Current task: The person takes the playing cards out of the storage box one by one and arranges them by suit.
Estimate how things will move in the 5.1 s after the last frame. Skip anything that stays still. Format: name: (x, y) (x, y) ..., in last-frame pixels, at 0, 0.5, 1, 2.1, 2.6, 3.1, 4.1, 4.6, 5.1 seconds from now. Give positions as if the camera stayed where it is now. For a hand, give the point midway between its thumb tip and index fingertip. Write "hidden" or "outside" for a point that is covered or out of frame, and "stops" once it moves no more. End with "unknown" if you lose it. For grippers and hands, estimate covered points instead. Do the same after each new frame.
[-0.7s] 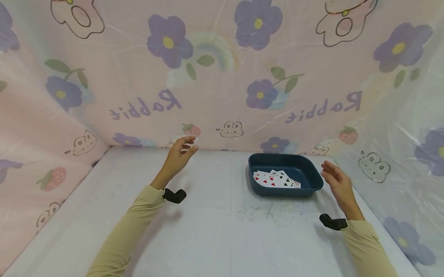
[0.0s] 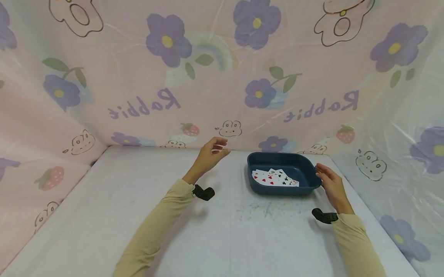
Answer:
five of hearts playing card: (264, 178) (264, 178) (264, 178) (272, 181) (271, 182) (270, 180) (273, 177) (278, 171) (278, 167)
left hand: (230, 146) (249, 153) (265, 159) (275, 180) (273, 177) (272, 175) (274, 179) (279, 172) (279, 168)

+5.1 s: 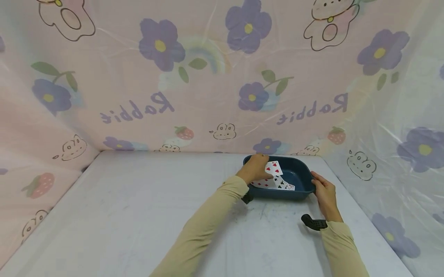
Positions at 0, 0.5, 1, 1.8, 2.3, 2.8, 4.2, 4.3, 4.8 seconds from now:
five of hearts playing card: (272, 168) (268, 165) (259, 160) (221, 157) (192, 159) (161, 165) (147, 179) stops
left hand: (273, 170) (268, 169) (259, 163) (222, 162) (194, 163) (161, 169) (148, 184) stops

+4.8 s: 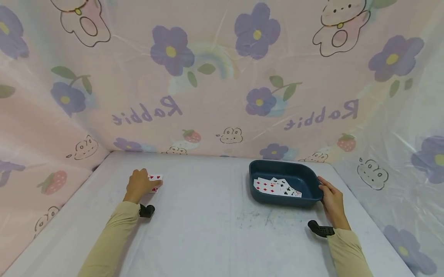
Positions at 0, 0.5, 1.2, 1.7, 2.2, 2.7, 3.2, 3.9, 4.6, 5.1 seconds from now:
left hand: (154, 182) (176, 167) (219, 162) (248, 163) (267, 173) (274, 182) (276, 189) (273, 183) stops

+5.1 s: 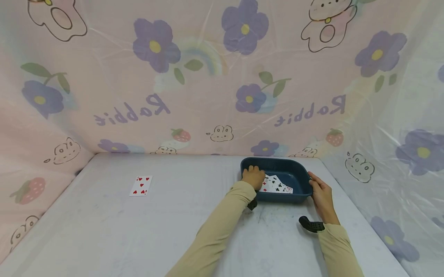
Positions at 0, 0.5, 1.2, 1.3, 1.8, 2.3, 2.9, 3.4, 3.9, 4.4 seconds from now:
eight of diamonds playing card: (264, 185) (265, 184) (266, 181) (266, 180) (268, 174) (265, 170) (246, 166) (221, 161) (194, 161) (180, 163)
left hand: (265, 179) (265, 178) (264, 178) (265, 177) (267, 172) (263, 167) (243, 160) (218, 157) (190, 157) (175, 161)

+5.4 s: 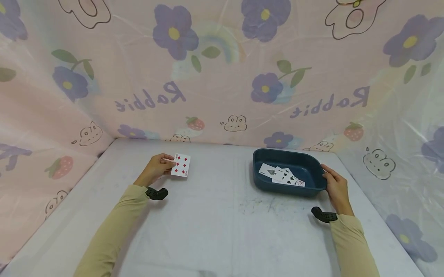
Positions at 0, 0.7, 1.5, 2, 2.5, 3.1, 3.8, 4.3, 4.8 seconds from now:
left hand: (175, 162) (172, 166) (172, 166) (184, 159) (213, 154) (243, 156) (266, 158) (278, 163) (280, 170)

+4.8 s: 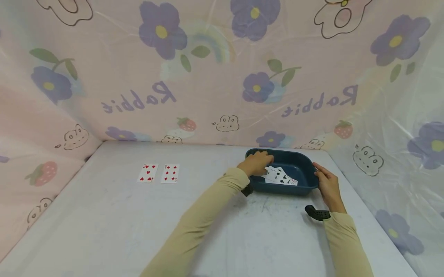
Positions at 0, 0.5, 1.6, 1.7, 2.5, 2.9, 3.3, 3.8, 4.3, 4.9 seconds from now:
ace of spades playing card: (264, 175) hidden (269, 175) (269, 175) (271, 175) (269, 176) (273, 177) (274, 173) (271, 163) (263, 157)
left hand: (273, 169) (272, 170) (270, 174) (270, 174) (271, 173) (273, 170) (275, 173) (275, 168) (269, 161) (260, 154)

